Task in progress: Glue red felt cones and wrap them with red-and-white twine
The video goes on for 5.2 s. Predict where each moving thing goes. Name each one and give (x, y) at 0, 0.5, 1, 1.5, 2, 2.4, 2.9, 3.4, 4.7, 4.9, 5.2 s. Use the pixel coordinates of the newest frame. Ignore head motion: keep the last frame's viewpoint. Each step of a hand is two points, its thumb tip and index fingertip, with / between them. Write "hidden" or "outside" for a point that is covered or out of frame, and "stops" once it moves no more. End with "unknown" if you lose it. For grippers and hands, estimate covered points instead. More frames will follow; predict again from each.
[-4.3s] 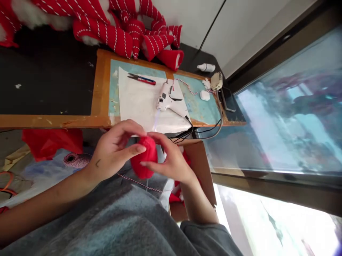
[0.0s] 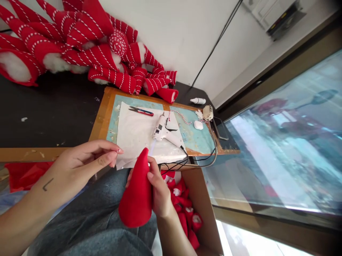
red felt cone: (137, 193) (131, 191) (133, 189) (133, 190) (137, 191) (136, 192) (136, 189) (133, 193) (128, 186) (128, 187) (131, 191)
red-and-white twine: (119, 151) (132, 155) (132, 157) (131, 156) (124, 164) (131, 164) (127, 159) (132, 165) (125, 163) (122, 160) (123, 159)
left hand: (118, 151)/(118, 153) (132, 154)/(127, 160) (135, 159)/(125, 161) (137, 153)/(128, 155) (132, 154)/(134, 151) (135, 161)/(135, 151) (128, 163)/(122, 162) (130, 166)/(124, 169) (129, 166)/(128, 162) (128, 164)/(129, 148) (130, 163)/(132, 155)
right hand: (145, 171)/(140, 161) (139, 168)/(130, 169) (138, 165)/(126, 171) (134, 166)/(127, 175) (133, 170)/(130, 180) (128, 174)/(127, 174) (136, 166)/(133, 161) (136, 165)/(135, 167) (115, 184)/(127, 163) (121, 178)/(129, 166) (131, 168)/(125, 166)

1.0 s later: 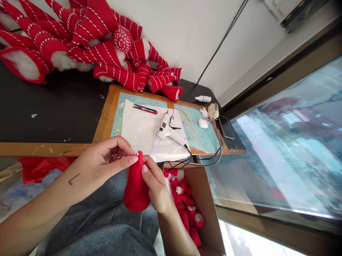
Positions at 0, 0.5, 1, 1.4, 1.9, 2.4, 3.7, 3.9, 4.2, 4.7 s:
red-and-white twine: (136, 155) (134, 154) (128, 161) (135, 161) (130, 156) (135, 162) (129, 160) (126, 157) (127, 156) (123, 155)
left hand: (139, 157)/(129, 158) (141, 151)/(132, 153) (136, 151)/(138, 149) (138, 159)/(138, 149) (132, 161)/(126, 160) (134, 163)/(127, 166) (132, 163)/(132, 159) (132, 161)/(133, 145) (133, 161)/(136, 152) (134, 160)/(135, 154)
right hand: (141, 163)/(130, 169) (137, 164)/(130, 172) (136, 167)/(134, 177) (132, 171)/(130, 171) (139, 163)/(136, 158) (139, 163)/(138, 165) (118, 181)/(131, 160) (125, 175)/(132, 164) (134, 166)/(129, 163) (126, 173)/(132, 165)

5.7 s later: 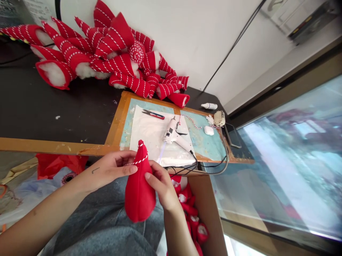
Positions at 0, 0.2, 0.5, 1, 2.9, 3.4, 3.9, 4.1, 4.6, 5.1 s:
red felt cone: (140, 186) (141, 179) (143, 183) (143, 180) (143, 163) (144, 160) (140, 158) (141, 153) stops
red-and-white twine: (139, 161) (140, 159) (141, 158) (141, 160) (135, 149) (137, 148) (135, 149) (135, 148) (136, 145) (138, 146)
left hand: (141, 165)/(144, 161) (142, 163)/(145, 160) (141, 160)/(145, 159) (141, 161)/(145, 157) (139, 152)/(139, 153) (140, 150)/(140, 151) (138, 153)/(140, 152) (139, 152)/(141, 149) (139, 152)/(142, 150) (142, 152)/(141, 152)
right hand: (141, 172)/(138, 169) (140, 177)/(141, 163) (143, 174)/(138, 171) (147, 172)/(141, 169) (145, 184)/(155, 156) (146, 181)/(162, 152) (146, 180)/(162, 151) (140, 172)/(155, 154) (134, 175)/(155, 151) (138, 174)/(159, 146)

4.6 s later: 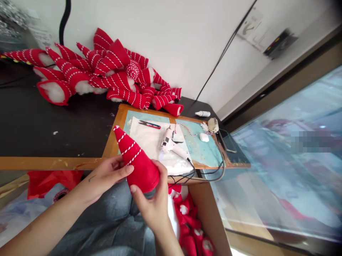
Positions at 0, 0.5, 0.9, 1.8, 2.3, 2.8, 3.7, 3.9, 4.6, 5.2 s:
red felt cone: (138, 163) (139, 163) (139, 159) (152, 154) (141, 158) (142, 154) (97, 165) (53, 181) (55, 180) (68, 196)
red-and-white twine: (134, 157) (135, 158) (138, 159) (140, 159) (139, 160) (140, 159) (99, 172) (63, 185) (60, 194) (69, 207)
left hand: (137, 164)/(140, 161) (139, 163)/(139, 163) (139, 165)/(141, 163) (139, 166)/(128, 172) (141, 166)/(141, 158) (143, 171)/(143, 160) (93, 185)/(99, 170) (62, 202)/(67, 184) (37, 211)/(50, 203) (52, 213)/(61, 209)
right hand: (132, 187)/(152, 161) (136, 186)/(156, 156) (159, 164)/(148, 156) (157, 166)/(166, 158) (160, 167)/(157, 156) (155, 161)/(153, 159) (115, 169)/(111, 164) (55, 211)/(98, 161) (80, 174)/(72, 176) (72, 201)/(85, 189)

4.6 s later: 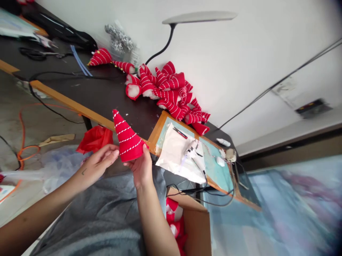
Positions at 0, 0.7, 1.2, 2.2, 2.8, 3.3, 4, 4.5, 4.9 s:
red felt cone: (128, 140) (133, 152) (129, 157) (154, 175) (158, 167) (160, 159) (169, 130) (162, 133) (162, 134)
red-and-white twine: (128, 149) (131, 159) (127, 163) (140, 178) (144, 168) (155, 158) (153, 137) (149, 138) (149, 139)
left hand: (121, 151)/(119, 152) (126, 157)/(124, 158) (120, 159)/(118, 165) (137, 164)/(129, 169) (147, 161)/(133, 160) (130, 177)/(145, 178) (167, 130)/(156, 124) (158, 128)/(151, 128) (156, 134)/(151, 134)
right hand: (144, 142)/(132, 143) (138, 155)/(139, 154) (134, 163)/(130, 156) (152, 180)/(155, 163) (167, 174)/(163, 156) (173, 164)/(172, 152) (185, 136)/(181, 134) (186, 134)/(181, 134) (185, 128)/(178, 134)

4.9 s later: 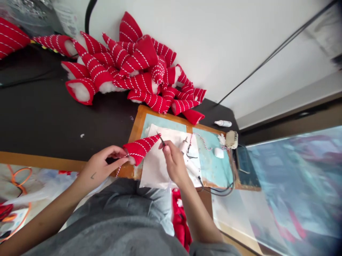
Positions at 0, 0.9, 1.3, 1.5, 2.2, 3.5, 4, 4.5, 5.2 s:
red-and-white twine: (120, 168) (115, 163) (118, 158) (118, 157) (116, 157) hidden hidden (186, 209) (157, 204)
red and black thread snips: (163, 143) (123, 162) (122, 159) (123, 158) (120, 157) (169, 153) (171, 142) (171, 142) hidden
left hand: (127, 157)/(123, 156) (117, 155)/(118, 156) stops
right hand: (164, 144)/(158, 149) (125, 163)/(120, 175) (122, 160)/(119, 173) (123, 160)/(118, 172) (121, 161)/(118, 169) (170, 158)/(161, 160) (154, 165)/(159, 129) (204, 247)/(193, 236) (125, 147)/(126, 146)

